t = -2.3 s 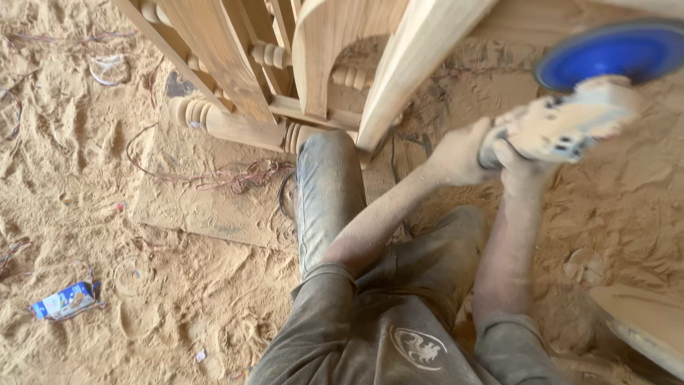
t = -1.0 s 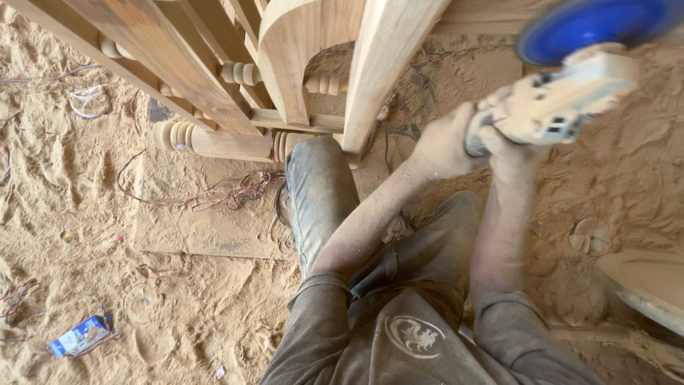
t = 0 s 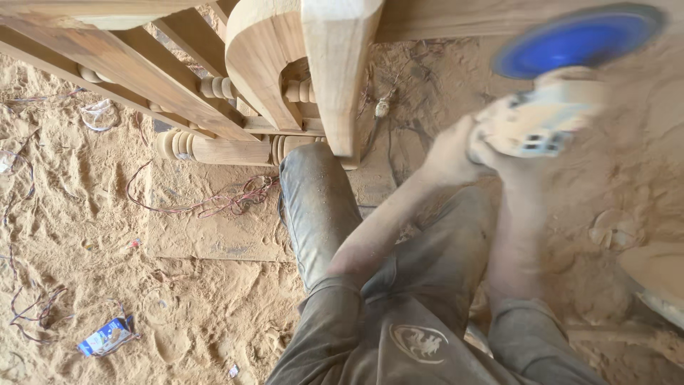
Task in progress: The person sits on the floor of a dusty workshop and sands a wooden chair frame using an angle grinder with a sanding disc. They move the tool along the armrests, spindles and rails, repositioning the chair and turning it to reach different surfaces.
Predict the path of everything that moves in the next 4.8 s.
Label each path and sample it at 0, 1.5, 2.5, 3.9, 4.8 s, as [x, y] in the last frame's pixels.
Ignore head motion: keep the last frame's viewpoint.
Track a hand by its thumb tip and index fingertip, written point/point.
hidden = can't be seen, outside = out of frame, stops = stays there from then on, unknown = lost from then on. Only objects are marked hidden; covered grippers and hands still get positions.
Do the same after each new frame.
angle grinder with blue sanding disc: [547, 107] [431, 93] [618, 88] [563, 192] [552, 11]
left hand: [495, 164]/[480, 123] [448, 137]/[447, 106] [579, 159]/[579, 104] [494, 240]/[490, 191] [491, 149]/[463, 80]
right hand: [475, 146]/[496, 121] [405, 142]/[429, 94] [543, 140]/[589, 84] [494, 219]/[526, 183] [431, 94]/[478, 35]

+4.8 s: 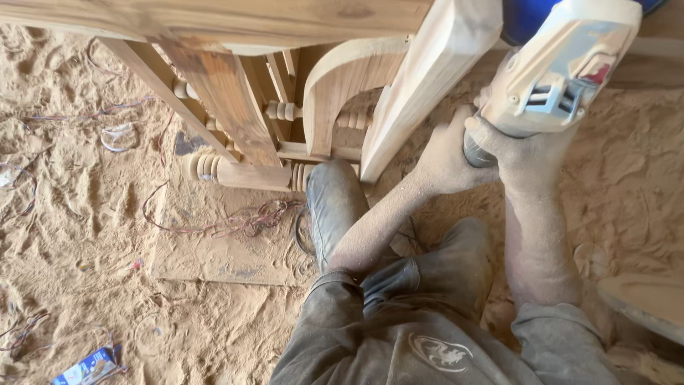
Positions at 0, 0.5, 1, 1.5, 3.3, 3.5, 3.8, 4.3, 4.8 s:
angle grinder with blue sanding disc: [556, 70] [523, 100] [522, 93] [526, 95] hidden hidden [577, 239] [567, 227] [562, 220]
left hand: [506, 171]/[481, 118] [493, 185]/[476, 141] [489, 170]/[468, 132] [480, 164]/[461, 126] unknown
right hand: [472, 120]/[509, 80] [466, 146]/[505, 105] [467, 140]/[496, 95] [460, 132]/[491, 88] unknown

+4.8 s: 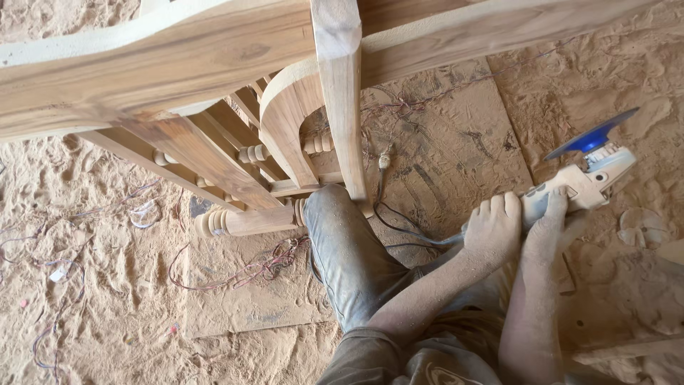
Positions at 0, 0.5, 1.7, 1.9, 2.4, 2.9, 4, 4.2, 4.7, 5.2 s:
angle grinder with blue sanding disc: [572, 184] [576, 185] [576, 187] [576, 180] [523, 79] [471, 37] [513, 67] [483, 65] [506, 55] [500, 39]
left hand: [514, 217]/[508, 205] [507, 218]/[506, 205] [511, 238]/[504, 204] [516, 238]/[504, 202] [481, 183]/[453, 138] [465, 149]/[431, 99] [487, 164]/[458, 129] [470, 157]/[439, 119] [473, 153]/[444, 117] [470, 146]/[437, 108]
right hand: [562, 192]/[571, 187] [531, 192]/[546, 181] [527, 216]/[553, 185] [524, 215]/[545, 179] [452, 145]/[481, 92] [405, 105]/[439, 52] [447, 125]/[474, 77] [427, 128]/[444, 80] [436, 113]/[464, 59] [427, 107]/[454, 45]

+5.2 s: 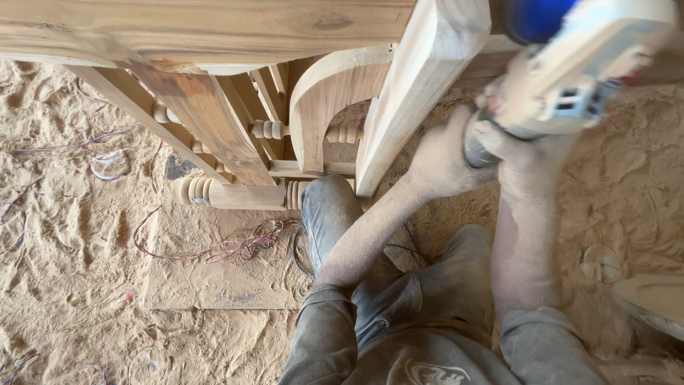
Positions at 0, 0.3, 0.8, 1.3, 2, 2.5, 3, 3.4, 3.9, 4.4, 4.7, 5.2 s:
angle grinder with blue sanding disc: [572, 70] [581, 72] [518, 86] [587, 93] [670, 108] [521, 79] [607, 97] [672, 99] [487, 74] [648, 96] [655, 96] [505, 88]
left hand: [500, 170]/[474, 122] [504, 171]/[478, 122] [479, 177]/[453, 138] [514, 171]/[492, 136] [582, 174]/[568, 129] [489, 161]/[474, 117] [543, 175]/[522, 138] [563, 174]/[550, 127] [473, 155]/[473, 112] [561, 174]/[542, 131] [558, 169]/[540, 129] [480, 172]/[471, 129]
right hand: [483, 125]/[527, 66] [488, 122]/[534, 61] [449, 142]/[488, 85] [508, 140]/[539, 92] [604, 137]/[634, 100] [472, 130]/[504, 80] [561, 143]/[596, 94] [601, 131]/[630, 91] [449, 139]/[483, 91] [592, 135]/[629, 84] [591, 129]/[630, 81] [465, 150]/[495, 92]

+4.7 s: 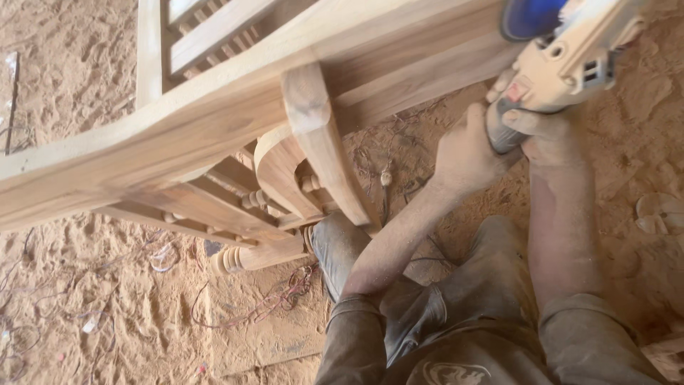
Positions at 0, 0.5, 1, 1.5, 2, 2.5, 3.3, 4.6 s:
angle grinder with blue sanding disc: [561, 59] [427, 100] [529, 52] [502, 64] [449, 94] [477, 87] [486, 68] [568, 56]
left hand: [519, 146]/[486, 116] [445, 173]/[422, 139] [483, 157]/[455, 126] [469, 163]/[437, 123] [446, 174]/[414, 143] [445, 169]/[421, 134] [440, 169]/[411, 130] [502, 154]/[479, 119]
right hand: [504, 112]/[519, 61] [405, 166]/[411, 110] [488, 121]/[502, 60] [475, 128]/[489, 70] [436, 151]/[439, 96] [455, 142]/[467, 85] [452, 129]/[467, 68] [507, 115]/[522, 63]

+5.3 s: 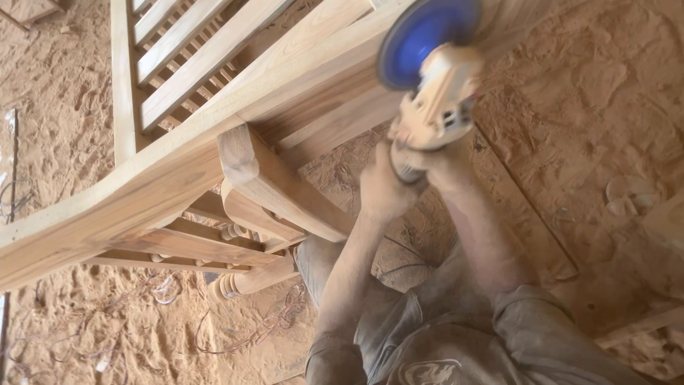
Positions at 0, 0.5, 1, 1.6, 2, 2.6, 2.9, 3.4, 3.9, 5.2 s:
angle grinder with blue sanding disc: [438, 91] [414, 106] [392, 100] [481, 88] [543, 173] [605, 233] outside outside hidden outside
left hand: [422, 174]/[392, 147] [413, 183]/[380, 151] [403, 178]/[370, 150] [469, 166]/[443, 141] [504, 234]/[481, 202] [539, 319]/[513, 273] outside/[564, 350] outside unknown
right hand: [395, 152]/[402, 99] [382, 159]/[385, 109] [363, 165]/[365, 110] [439, 154]/[443, 111] [495, 215]/[511, 170] [545, 270]/[558, 227] [623, 355]/[623, 294] outside unknown

